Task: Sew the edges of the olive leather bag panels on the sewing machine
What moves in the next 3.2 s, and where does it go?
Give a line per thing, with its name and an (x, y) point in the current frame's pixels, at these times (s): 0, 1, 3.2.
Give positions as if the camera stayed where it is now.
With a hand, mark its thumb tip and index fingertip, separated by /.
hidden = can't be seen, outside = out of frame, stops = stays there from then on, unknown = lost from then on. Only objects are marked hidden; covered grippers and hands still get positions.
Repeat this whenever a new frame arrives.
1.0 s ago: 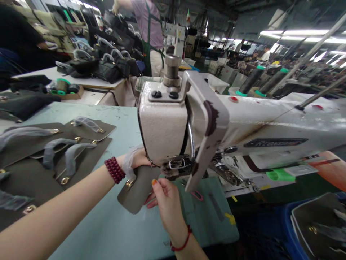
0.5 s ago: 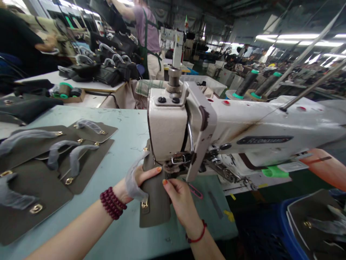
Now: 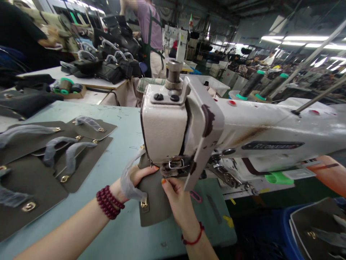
right hand: (164, 180)/(162, 192) (172, 182)/(172, 189) (163, 185)/(161, 193)

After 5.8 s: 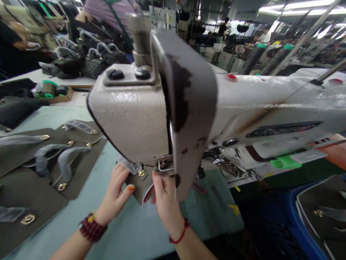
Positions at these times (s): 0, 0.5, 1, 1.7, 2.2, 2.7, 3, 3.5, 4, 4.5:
olive leather bag panel with wrapped handle: (138, 179) (131, 183) (123, 196) (120, 185) (129, 186) (140, 176) (126, 178) (117, 182) (120, 178) (119, 179)
left hand: (135, 186)/(137, 170) (147, 187)/(152, 175) (155, 192)/(155, 168) (156, 182)/(149, 178) unknown
right hand: (156, 174)/(155, 195) (158, 175)/(162, 192) (166, 183)/(171, 198) (168, 190)/(163, 205) (165, 178)/(159, 191) (164, 170)/(156, 181) (166, 180)/(158, 188) (166, 186)/(160, 194) (165, 175)/(159, 171) (168, 190)/(161, 186)

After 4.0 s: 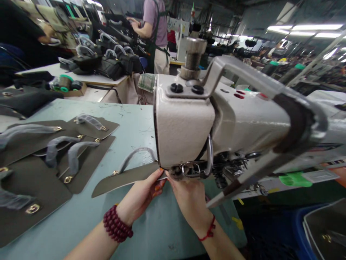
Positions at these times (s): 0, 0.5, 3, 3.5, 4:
olive leather bag panel with wrapped handle: (129, 178) (127, 179) (140, 216) (167, 228) (159, 221)
left hand: (164, 175)/(164, 179) (166, 176)/(165, 186) unknown
right hand: (172, 179)/(166, 174) (174, 194)/(167, 189) (162, 181)/(164, 198) (170, 185)/(178, 199) (171, 196)/(182, 212)

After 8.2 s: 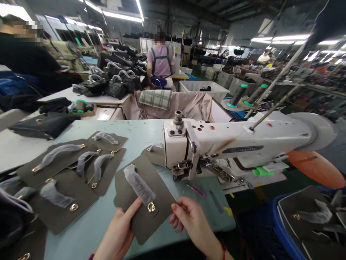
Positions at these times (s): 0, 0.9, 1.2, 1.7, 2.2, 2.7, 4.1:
olive leather bag panel with wrapped handle: (142, 196) (154, 163) (154, 164) (153, 161) (150, 160) (149, 160) (153, 189)
left hand: (143, 198)/(139, 187) (160, 161)/(160, 157) (159, 171)/(161, 170) (163, 177)/(156, 188) (164, 174)/(156, 184) (162, 174)/(156, 183) (151, 155)/(151, 159)
right hand: (172, 203)/(172, 213) (176, 175)/(170, 186) (176, 176)/(170, 186) (175, 177)/(169, 186) (172, 175)/(165, 183) (170, 174)/(162, 182) (197, 189)/(196, 188)

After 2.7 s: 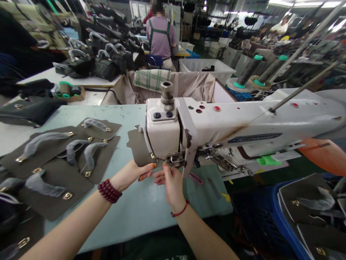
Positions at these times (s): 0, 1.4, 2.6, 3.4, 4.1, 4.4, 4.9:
olive leather bag panel with wrapped handle: (149, 142) (149, 142) (150, 83) hidden hidden hidden hidden
olive leather bag panel with wrapped handle: (142, 149) (147, 180) (147, 180) (147, 180) (132, 180) (129, 175) (131, 179)
pink thread snips: (196, 178) (190, 174) (191, 190) (195, 186) stops
left hand: (156, 164)/(149, 174) (142, 143)/(144, 148) (152, 102)/(147, 90) (154, 176)/(160, 161) (160, 177)/(166, 165) (159, 175)/(164, 166) (162, 178)/(165, 168)
right hand: (165, 163)/(157, 172) (196, 177)/(194, 176) (192, 194)/(189, 198) (174, 176)/(168, 175) (172, 176)/(165, 181) (168, 173)/(169, 184) (171, 172)/(164, 178)

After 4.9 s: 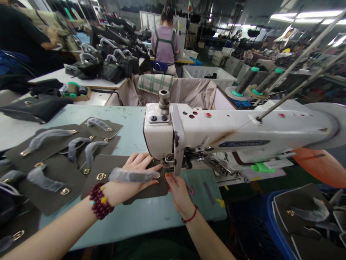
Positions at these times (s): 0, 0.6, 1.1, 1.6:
right hand: (167, 173)/(159, 179) (167, 170)/(162, 175) (167, 171)/(163, 179) (173, 179)/(166, 182)

